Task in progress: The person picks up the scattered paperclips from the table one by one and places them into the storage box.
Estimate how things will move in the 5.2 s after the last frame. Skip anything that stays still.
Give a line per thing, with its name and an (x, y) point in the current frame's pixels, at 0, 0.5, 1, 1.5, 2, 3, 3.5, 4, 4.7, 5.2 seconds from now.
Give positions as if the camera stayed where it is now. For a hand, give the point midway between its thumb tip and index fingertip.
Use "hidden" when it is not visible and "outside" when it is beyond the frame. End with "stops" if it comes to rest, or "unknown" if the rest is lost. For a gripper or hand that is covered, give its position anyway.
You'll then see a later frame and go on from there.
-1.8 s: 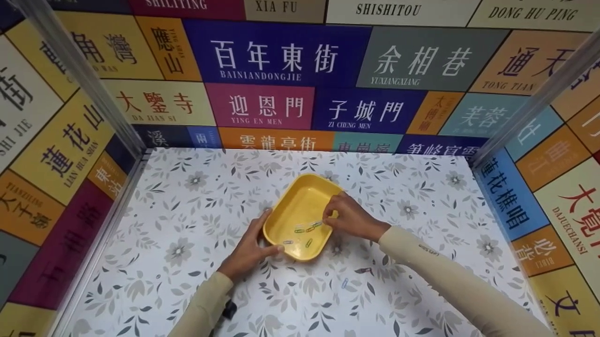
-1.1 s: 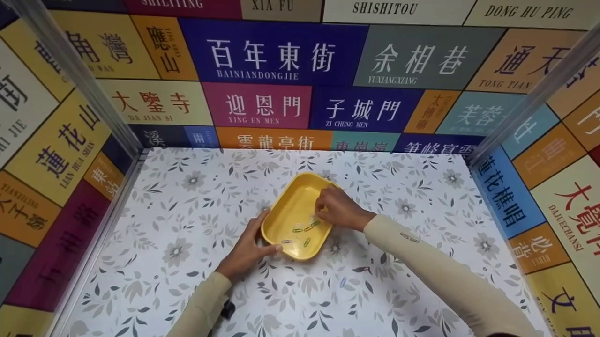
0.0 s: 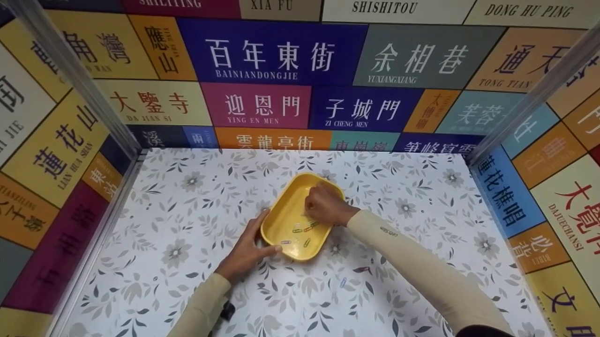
right hand: (312, 209) (315, 209) (318, 209) (324, 216) (332, 223) (356, 245) (360, 258) (353, 269) (350, 276) (350, 277)

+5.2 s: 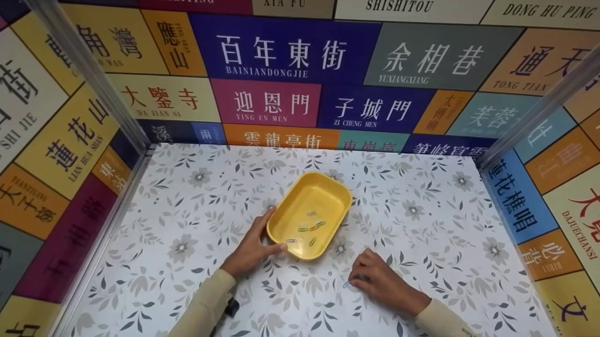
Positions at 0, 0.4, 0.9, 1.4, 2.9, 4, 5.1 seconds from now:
blue paperclip: (347, 284) hidden hidden hidden (343, 250) (332, 232) (323, 223)
right hand: (355, 278) (357, 279) (359, 275) (359, 269) (355, 245) (345, 229) (337, 218)

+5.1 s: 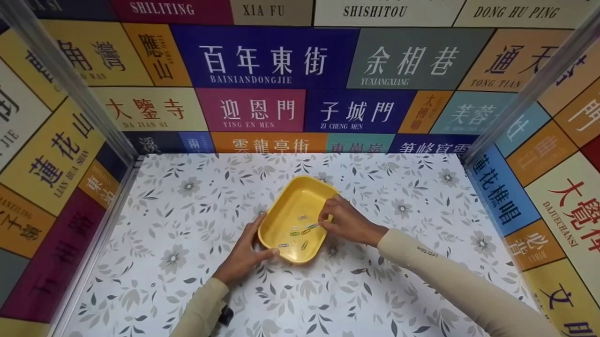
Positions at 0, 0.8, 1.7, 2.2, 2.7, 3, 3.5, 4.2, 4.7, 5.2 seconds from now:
blue paperclip: (313, 226) (308, 222) (301, 222) (298, 222) stops
right hand: (327, 220) (319, 215) (311, 214) (305, 216) (304, 214) (306, 215) (317, 222) (336, 237) (349, 244) (360, 251)

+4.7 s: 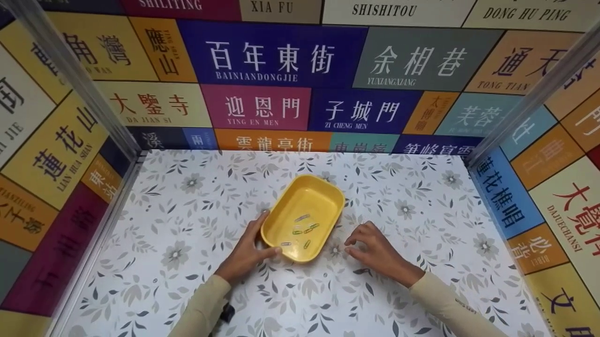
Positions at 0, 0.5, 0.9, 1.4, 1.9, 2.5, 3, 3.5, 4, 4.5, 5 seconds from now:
white paperclip: hidden hidden hidden (373, 273) (373, 273) (373, 273) (372, 273) hidden hidden hidden (343, 251)
right hand: (352, 244) (363, 251) (371, 253) (377, 258) (378, 259) (377, 260) (376, 258) (369, 256) (361, 257) (359, 255) (355, 249)

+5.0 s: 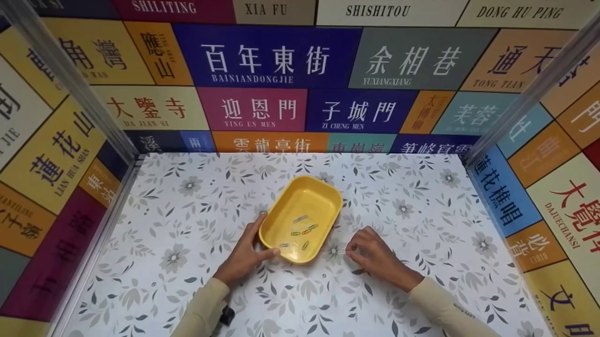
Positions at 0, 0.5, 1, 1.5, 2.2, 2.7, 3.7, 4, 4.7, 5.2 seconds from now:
white paperclip: (341, 252) (339, 248) (338, 244) (335, 240) (333, 234) (330, 230) (320, 221) (318, 218) (312, 213) hidden
right hand: (353, 249) (352, 245) (350, 239) (348, 237) (345, 230) (340, 226) (332, 217) (330, 214) (323, 207) (318, 207)

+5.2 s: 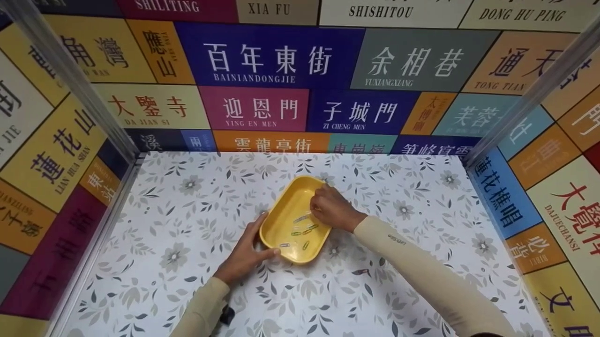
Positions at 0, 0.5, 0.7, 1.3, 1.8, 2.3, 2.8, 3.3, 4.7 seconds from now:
right hand: (319, 207) (318, 202) (317, 200) (321, 206) (333, 213) (347, 221) (357, 234) (358, 250) (370, 266)

